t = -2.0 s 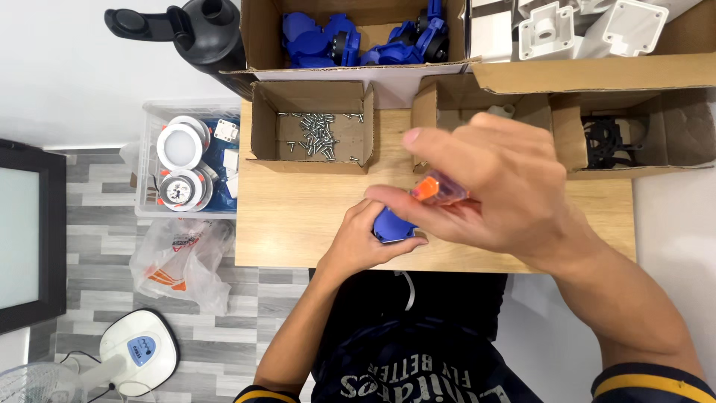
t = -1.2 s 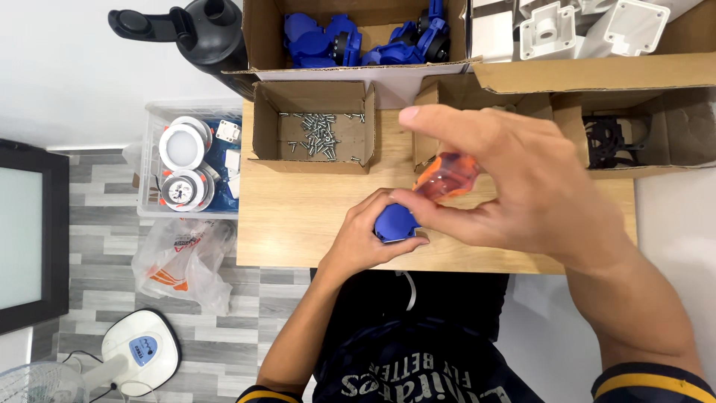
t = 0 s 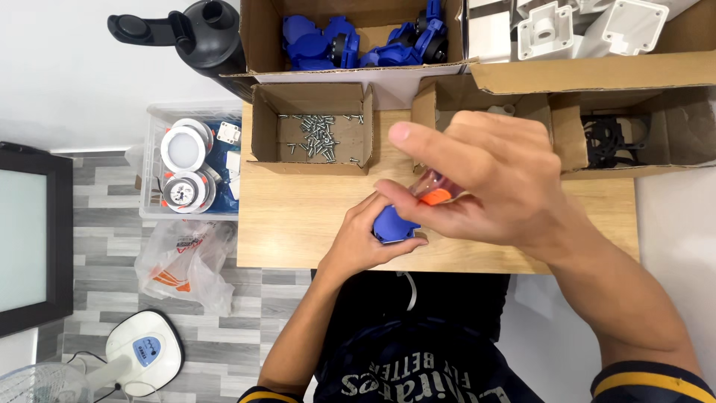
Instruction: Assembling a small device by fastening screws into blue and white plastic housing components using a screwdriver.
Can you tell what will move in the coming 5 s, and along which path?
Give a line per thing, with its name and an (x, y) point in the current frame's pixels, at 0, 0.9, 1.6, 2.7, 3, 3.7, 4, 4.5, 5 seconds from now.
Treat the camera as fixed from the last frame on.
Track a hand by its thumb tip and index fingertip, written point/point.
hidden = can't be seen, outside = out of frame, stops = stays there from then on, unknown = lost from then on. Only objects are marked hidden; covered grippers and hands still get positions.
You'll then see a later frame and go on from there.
orange-handled screwdriver: (436, 189) (434, 192) (432, 203) (479, 200) (553, 169) (379, 117) (379, 117) (484, 137) (522, 204)
small silver screw: hidden hidden hidden hidden hidden hidden hidden (334, 130) (348, 195)
left hand: (426, 243)/(410, 200) (426, 246)/(412, 202) (414, 242)/(410, 203) (425, 245)/(406, 204) (428, 242)/(411, 209) (421, 244)/(404, 209) (421, 245)/(403, 208) (399, 245)/(383, 207) (359, 201)/(347, 182)
right hand: (378, 178)/(404, 131) (415, 209)/(404, 158) (380, 231)/(404, 158) (422, 197)/(452, 162) (503, 141)/(571, 92) (369, 140)/(389, 98) (369, 134)/(386, 95) (499, 151)/(556, 119) (570, 225)/(611, 193)

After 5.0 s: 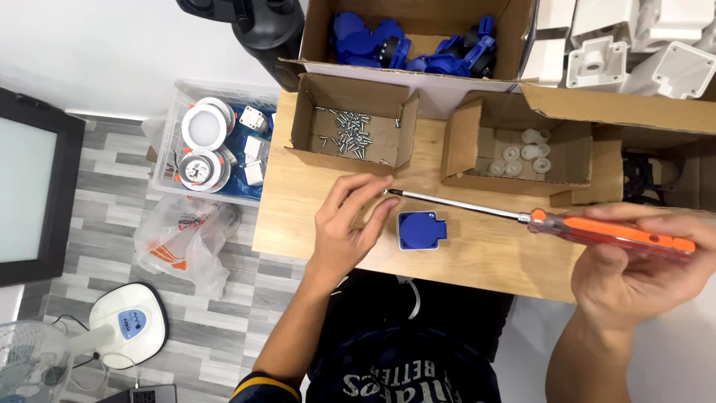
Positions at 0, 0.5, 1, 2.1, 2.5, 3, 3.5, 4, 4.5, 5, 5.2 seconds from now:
orange-handled screwdriver: (559, 225) (555, 249) (548, 259) (617, 300) (624, 274) (560, 247) (527, 236) (518, 251) (541, 235) (534, 248) (528, 233)
blue-lidded socket with white housing: (421, 231) (421, 231) (421, 231) (421, 231) (428, 246) stops
small silver screw: (386, 191) (389, 221) (387, 225) (434, 274) (469, 248) (445, 239) (455, 232) hidden hidden hidden hidden
left hand: (394, 200)/(387, 179) (385, 226)/(382, 218) (384, 229)/(383, 224) (442, 292)/(438, 251) (449, 279)/(431, 217) (458, 275)/(449, 227) (458, 280)/(447, 232) (453, 276)/(446, 232) (459, 279)/(446, 231) stops
right hand: (610, 251)/(651, 226) (612, 267)/(637, 248) (587, 280)/(631, 266) outside/(688, 286) (690, 307)/(664, 245) (569, 289)/(542, 222) (492, 264)/(554, 201) (456, 251)/(517, 221) (507, 253)/(534, 174) (463, 240)/(551, 220) (517, 269)/(508, 171)

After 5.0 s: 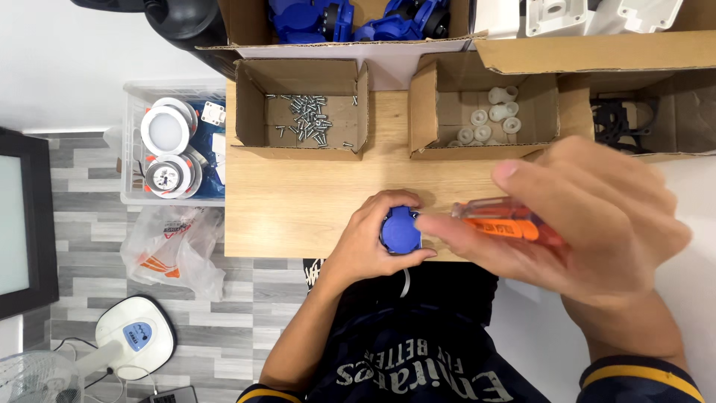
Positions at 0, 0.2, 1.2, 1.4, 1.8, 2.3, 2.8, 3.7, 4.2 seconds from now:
orange-handled screwdriver: (494, 221) (486, 205) (459, 234) (468, 233) (464, 232) (454, 243) (466, 250) (465, 217) hidden
right hand: (420, 221)/(510, 186) (481, 245)/(454, 138) (433, 244)/(452, 195) (512, 236)/(444, 196) (436, 244)/(452, 205) (408, 253)/(446, 207) (436, 255)/(443, 213) (488, 243)/(427, 226) (414, 217)/(440, 217)

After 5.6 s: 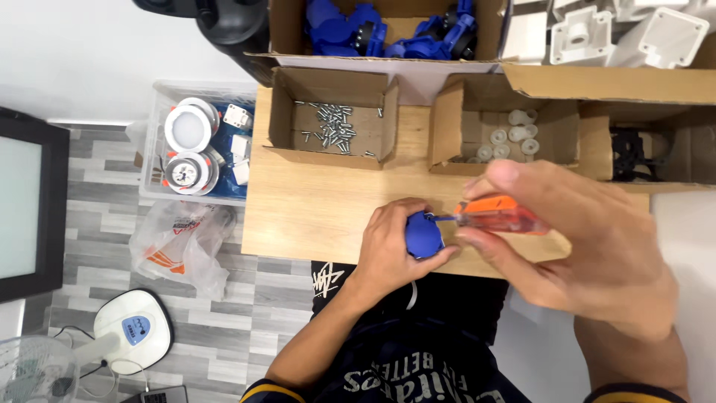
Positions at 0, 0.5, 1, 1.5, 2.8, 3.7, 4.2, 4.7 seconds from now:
orange-handled screwdriver: (494, 216) (501, 198) (562, 160) (424, 119) (526, 162) (555, 193) (574, 213) (618, 261)
blue-lidded socket with white housing: (423, 235) (422, 220) (421, 219) (410, 204) (413, 209) stops
small silver screw: hidden hidden hidden hidden (362, 129) (376, 147) (389, 182) (445, 231)
left hand: (457, 250)/(423, 207) (453, 238)/(423, 195) (452, 236)/(425, 192) (447, 227)/(417, 182) (370, 144)/(348, 113) (375, 147)/(382, 131) (393, 182)/(391, 165) (396, 245)/(438, 205)
right hand: (466, 232)/(497, 167) (479, 230)/(472, 194) (549, 157)/(546, 136) (414, 130)/(447, 97) (542, 171)/(625, 164) (577, 208)/(665, 208) (589, 233)/(696, 210) (697, 279)/(678, 245)

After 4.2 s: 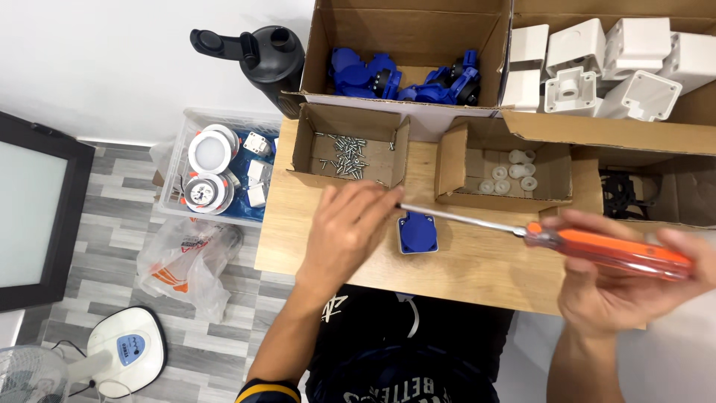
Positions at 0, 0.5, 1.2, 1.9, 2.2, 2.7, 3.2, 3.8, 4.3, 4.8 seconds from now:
orange-handled screwdriver: (559, 238) (607, 290) (595, 250) (514, 212) (517, 209) (509, 209) (516, 213) (506, 220) (510, 224) (491, 228)
blue-lidded socket with white housing: (417, 233) (419, 236) (424, 256) stops
small silver screw: (397, 205) (446, 256) (451, 241) (440, 238) (439, 241) hidden hidden hidden hidden hidden
left hand: (400, 207)/(400, 191) (400, 265)/(440, 229) (451, 285)/(438, 238) stops
right hand: (574, 257)/(661, 239) (679, 309)/(660, 277) (564, 248)/(712, 214) (488, 235)/(539, 161) (463, 215)/(535, 155) (515, 228)/(523, 147) (462, 215)/(532, 163) (513, 232)/(510, 169) (456, 211)/(500, 179) (504, 243)/(460, 187)

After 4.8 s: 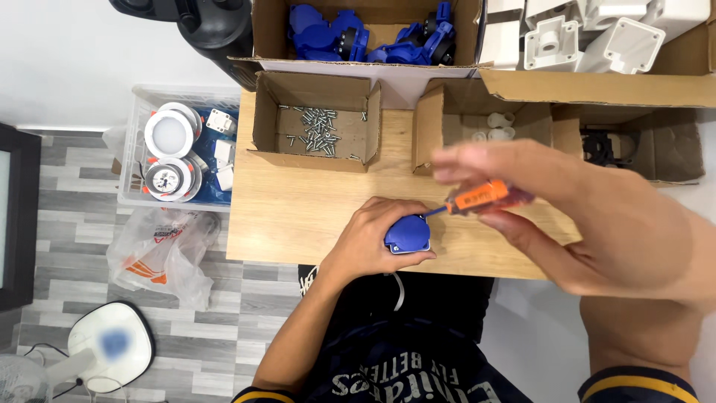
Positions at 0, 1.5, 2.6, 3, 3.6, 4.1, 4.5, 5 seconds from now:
orange-handled screwdriver: (481, 198) (485, 210) (482, 210) (484, 226) (478, 212) (484, 204) (475, 201) (484, 209)
right hand: (495, 214)/(445, 154) (440, 198)/(481, 164) (439, 224)/(471, 168) (407, 209)/(479, 176) (493, 222)/(468, 182) (430, 203)/(483, 207) (424, 200)/(466, 154) (440, 221)/(469, 169)

